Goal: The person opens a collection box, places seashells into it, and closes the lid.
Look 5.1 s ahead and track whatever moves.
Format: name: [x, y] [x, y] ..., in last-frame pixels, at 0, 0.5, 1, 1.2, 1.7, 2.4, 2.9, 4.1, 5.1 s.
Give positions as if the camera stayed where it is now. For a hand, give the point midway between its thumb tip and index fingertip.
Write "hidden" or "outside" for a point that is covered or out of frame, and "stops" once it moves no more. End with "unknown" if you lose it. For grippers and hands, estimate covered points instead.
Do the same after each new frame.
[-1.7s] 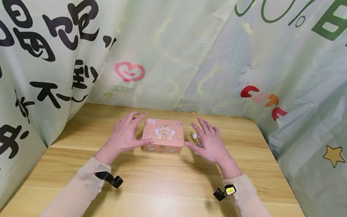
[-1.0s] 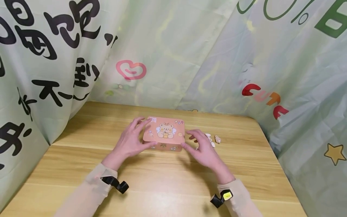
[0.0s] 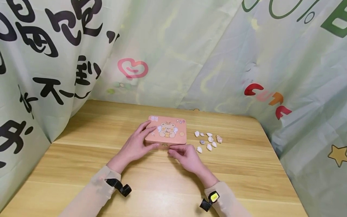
left hand: [162, 136] [161, 136] [161, 136] [161, 136] [160, 134] [160, 130] [160, 128] [158, 119] [155, 115]
right hand: [173, 151] [170, 150] [170, 150] [169, 150] [168, 149] [169, 146] [171, 145] [194, 130] [189, 123]

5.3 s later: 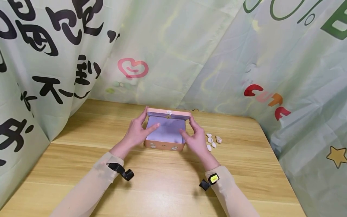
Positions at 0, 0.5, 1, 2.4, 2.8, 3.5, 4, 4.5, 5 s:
left hand: [156, 114] [158, 112] [159, 107] [159, 107] [159, 108] stops
right hand: [189, 121] [188, 116] [187, 110] [186, 109] [186, 110] stops

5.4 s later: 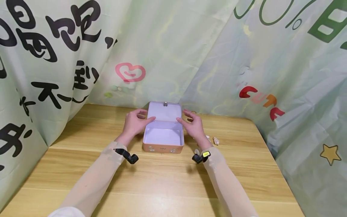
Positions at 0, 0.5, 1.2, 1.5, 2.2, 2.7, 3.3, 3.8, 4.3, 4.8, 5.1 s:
small white seashell: [197, 152] [197, 152] [197, 152] [197, 152] [197, 152] [197, 152] [197, 152] [197, 152] [197, 152] [198, 149] [198, 145]
left hand: [155, 115] [157, 117] [156, 131] [157, 135] stops
right hand: [184, 115] [186, 117] [196, 127] [198, 131] [201, 137] [202, 143] [201, 150] [200, 153] [200, 154] [200, 151] [200, 147]

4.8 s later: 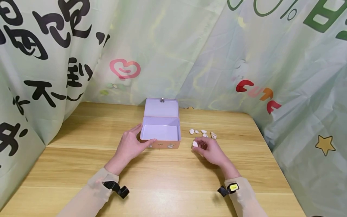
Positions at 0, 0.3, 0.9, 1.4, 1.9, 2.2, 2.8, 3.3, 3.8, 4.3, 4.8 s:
small white seashell: [195, 144] [195, 140] [188, 129] [176, 124] [164, 123] [160, 124] [159, 126] [160, 137] stops
right hand: [197, 146] [197, 142] [191, 131] [178, 126] [166, 125] [163, 127] [161, 129] [164, 126] [179, 123] [194, 120] [206, 123]

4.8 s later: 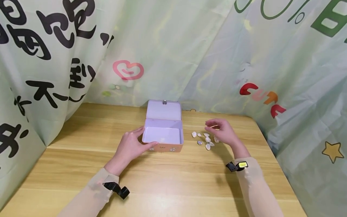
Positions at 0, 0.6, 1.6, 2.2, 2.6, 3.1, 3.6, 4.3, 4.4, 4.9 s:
pinkish speckled conch shell: [216, 140] [216, 140] [218, 139] [219, 139] [219, 139] [218, 133] [209, 129] [190, 122] [187, 122] [174, 122]
right hand: [209, 126] [219, 134] [221, 140] [222, 140] [223, 140] [220, 133] [211, 129] [192, 124] [189, 124] [177, 124]

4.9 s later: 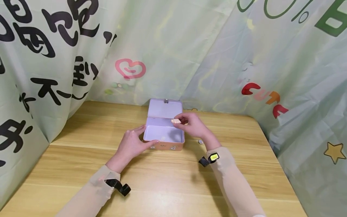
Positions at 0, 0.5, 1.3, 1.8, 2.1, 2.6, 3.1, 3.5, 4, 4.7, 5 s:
pinkish speckled conch shell: [176, 121] [167, 123] [160, 127] [160, 127] [157, 136] stops
right hand: [178, 123] [169, 126] [163, 130] [162, 131] [164, 129] [174, 126] [189, 124] [199, 126] [208, 130] [212, 133] [211, 135]

